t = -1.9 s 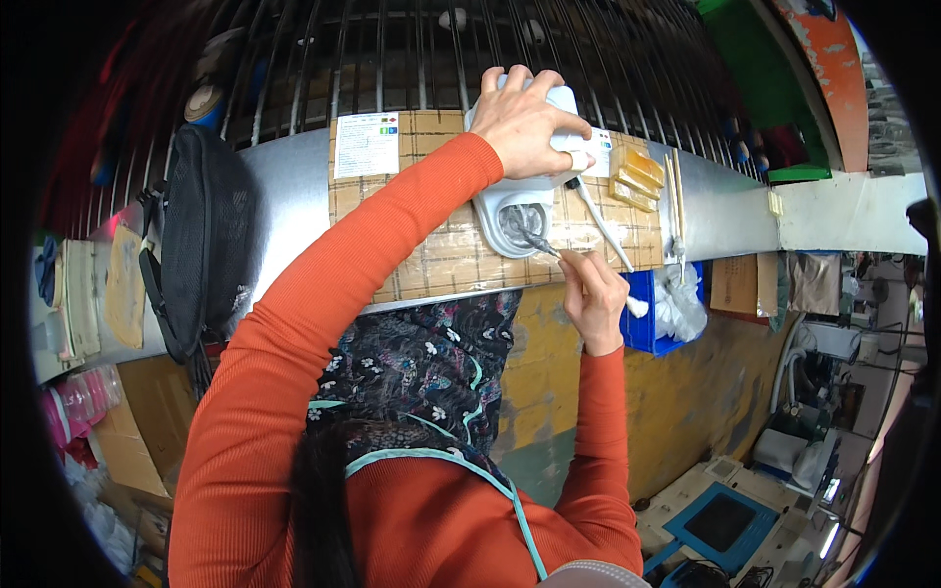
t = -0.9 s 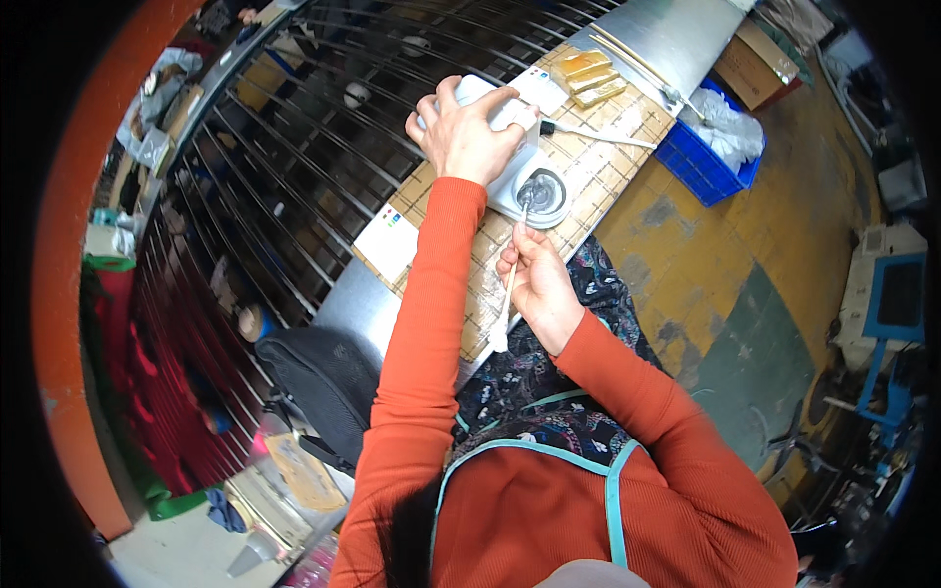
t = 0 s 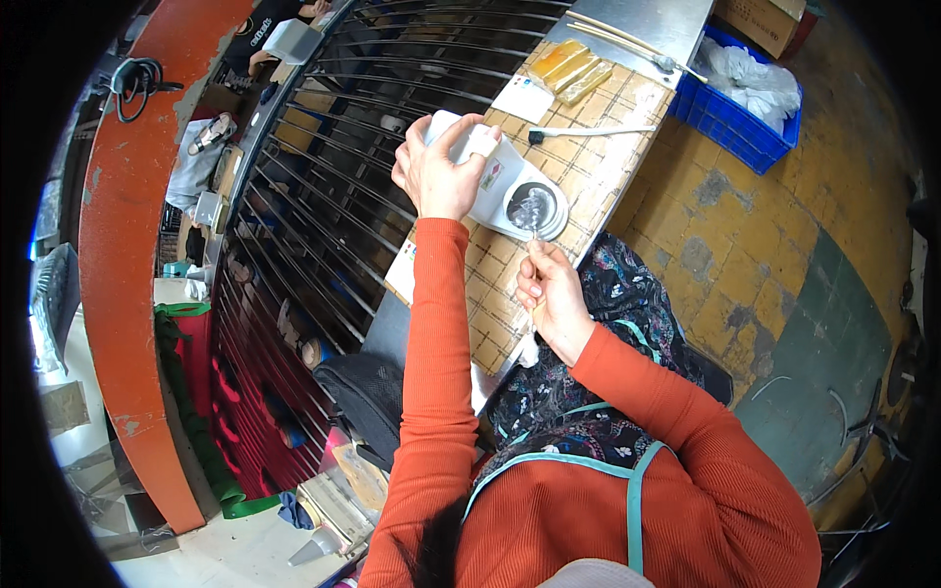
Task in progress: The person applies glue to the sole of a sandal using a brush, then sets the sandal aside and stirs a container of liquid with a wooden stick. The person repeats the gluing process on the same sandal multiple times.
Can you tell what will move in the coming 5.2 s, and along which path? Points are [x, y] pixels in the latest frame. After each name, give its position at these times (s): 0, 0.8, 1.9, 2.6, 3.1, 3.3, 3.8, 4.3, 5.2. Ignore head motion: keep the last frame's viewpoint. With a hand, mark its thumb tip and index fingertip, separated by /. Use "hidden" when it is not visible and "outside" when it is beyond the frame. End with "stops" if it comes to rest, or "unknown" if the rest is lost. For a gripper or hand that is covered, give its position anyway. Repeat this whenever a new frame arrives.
wooden stick with white wad on its end: [531, 285] [593, 253] [618, 227] [581, 173] [541, 164] [538, 166] [530, 168] [583, 257] [563, 177]
left hand: [493, 140]/[476, 123] [503, 135]/[487, 118] [500, 139]/[489, 123] [450, 168]/[443, 150] [442, 177]/[438, 156] [446, 178]/[443, 158] [448, 180]/[446, 159] [454, 183]/[455, 157] [466, 179]/[465, 148]
right hand: [539, 238]/[529, 249] [563, 231]/[572, 232] [604, 211]/[598, 218] [568, 181]/[565, 173] [512, 177]/[509, 177] [521, 189]/[514, 180] [519, 196]/[519, 185] [561, 274]/[560, 271] [540, 205]/[548, 202]

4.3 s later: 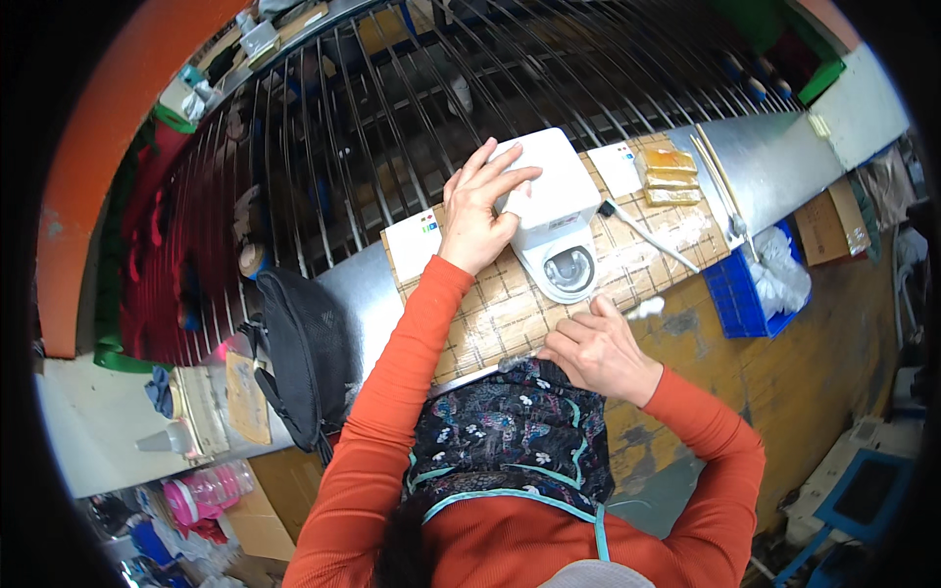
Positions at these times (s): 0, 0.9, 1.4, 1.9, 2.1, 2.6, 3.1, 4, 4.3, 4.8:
wooden stick with white wad on its end: [584, 337] [616, 264] [640, 302] [650, 283] [647, 294] [613, 334] [588, 339] [578, 333] [581, 341] [575, 337]
left hand: [517, 195]/[537, 174] [531, 200]/[552, 175] [531, 199]/[553, 174] [580, 180]/[568, 142] [582, 188]/[571, 148] [570, 186]/[570, 149] [569, 185]/[567, 146] [567, 173]/[569, 141] [568, 174]/[570, 142] [581, 175]/[581, 143]
right hand: [555, 338]/[557, 336] [577, 270]/[587, 273] [620, 295]/[625, 299] [621, 290]/[616, 289] [614, 305]/[609, 301] [580, 326]/[583, 320] [560, 314]/[567, 310] [564, 298]/[564, 300] [572, 320]/[576, 312] [568, 305]/[571, 303]

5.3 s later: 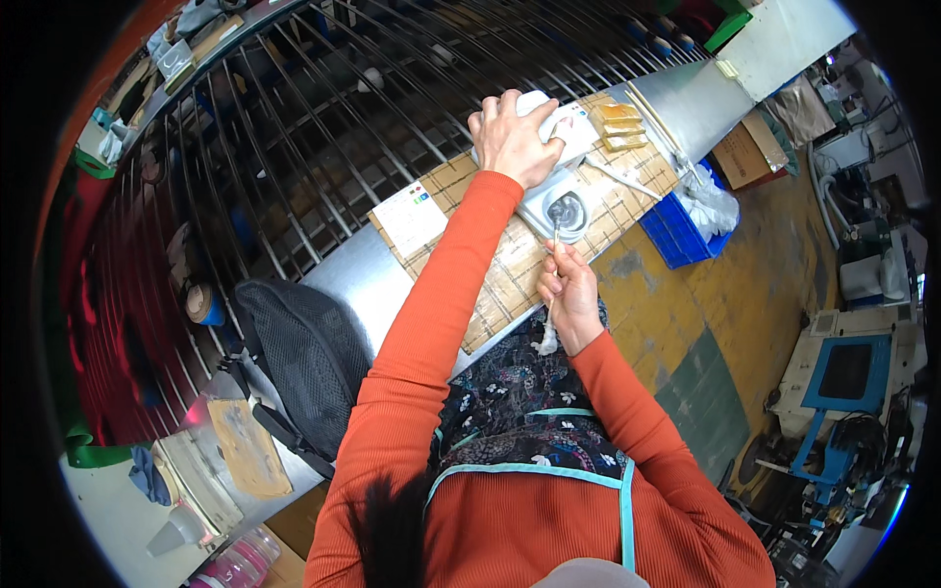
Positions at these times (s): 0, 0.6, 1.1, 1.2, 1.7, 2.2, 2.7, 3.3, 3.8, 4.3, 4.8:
wooden stick with white wad on its end: [553, 279] [562, 281] [577, 275] [576, 275] [571, 278] [566, 273] [566, 279] [582, 273] [575, 274] [572, 279] [592, 268]
right hand: [557, 243]/[550, 242] [560, 242]/[553, 251] [564, 244]/[569, 249] [565, 245]/[573, 249] [557, 227]/[572, 242] [560, 220]/[572, 238] [565, 225]/[567, 248] [568, 244]/[574, 253] [562, 241]/[571, 254] [556, 238]/[558, 250] [571, 229]/[577, 226]

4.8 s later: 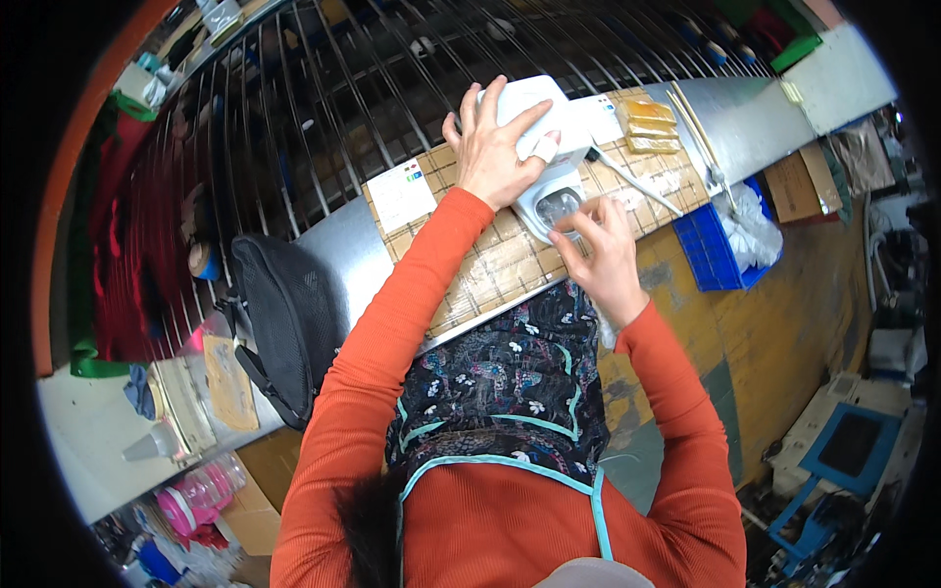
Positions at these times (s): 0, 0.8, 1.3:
right hand: [564, 231]/[571, 229] [557, 244]/[556, 226] [561, 249]/[550, 217]

